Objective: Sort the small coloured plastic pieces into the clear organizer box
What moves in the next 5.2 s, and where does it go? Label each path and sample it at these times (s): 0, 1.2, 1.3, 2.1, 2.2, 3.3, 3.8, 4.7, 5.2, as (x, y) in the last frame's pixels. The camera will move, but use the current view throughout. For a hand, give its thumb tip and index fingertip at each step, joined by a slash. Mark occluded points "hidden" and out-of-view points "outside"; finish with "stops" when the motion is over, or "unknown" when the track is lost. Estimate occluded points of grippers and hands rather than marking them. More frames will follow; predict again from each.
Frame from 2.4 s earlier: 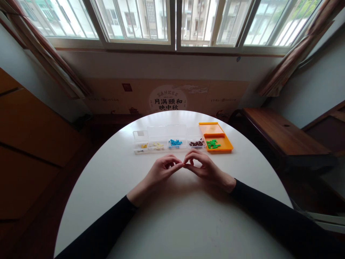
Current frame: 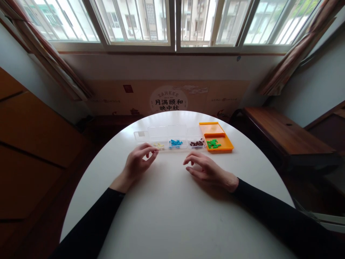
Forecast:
left hand: (157, 152)/(158, 152) (165, 162)/(168, 163) (165, 163)/(168, 163) (164, 163)/(167, 164) stops
right hand: (189, 170)/(186, 167) (212, 125)/(209, 123) (212, 125)/(209, 123) (227, 119)/(222, 118) (231, 123)/(225, 121) (221, 149)/(217, 136) (198, 139)/(195, 124) (191, 147)/(187, 139) (192, 149)/(187, 139)

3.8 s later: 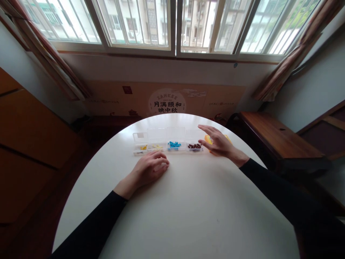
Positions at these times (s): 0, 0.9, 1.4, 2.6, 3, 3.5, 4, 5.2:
clear box of brown pieces: (195, 147) (195, 146) (195, 146) hidden (220, 140) stops
clear box of blue pieces: (176, 146) (176, 146) (176, 146) (176, 146) (175, 148) (175, 148) (175, 149) (225, 159)
left hand: (166, 165)/(168, 166) (164, 165)/(167, 165) (165, 165)/(167, 166) (165, 166)/(167, 166) (162, 160)/(164, 150) (169, 167)/(172, 148) (169, 168)/(172, 150) (162, 153)/(162, 138)
right hand: (200, 141)/(197, 127) (193, 149)/(189, 141) (193, 151)/(189, 142) (192, 140)/(189, 128) (176, 138)/(174, 137) (176, 151)/(175, 147) (177, 153)/(174, 148) (229, 167)/(224, 157)

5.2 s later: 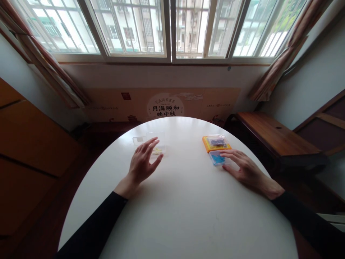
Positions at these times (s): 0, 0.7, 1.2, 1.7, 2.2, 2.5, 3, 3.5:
clear box of pale yellow pieces: (158, 150) (158, 154) (160, 154) (168, 162) (175, 170) (192, 161) (221, 155) (223, 153)
left hand: (160, 154)/(160, 141) (157, 144)/(160, 142) (160, 159)/(164, 152) (166, 167)/(171, 161) (176, 178)/(174, 160) (174, 177)/(172, 155) (174, 176)/(173, 160) (174, 175)/(174, 159)
right hand: (225, 165)/(219, 156) (206, 177)/(199, 174) (201, 185)/(192, 176) (200, 185)/(192, 177) (181, 179)/(176, 161) (201, 166)/(196, 153) (224, 164)/(223, 149) (225, 162)/(223, 148)

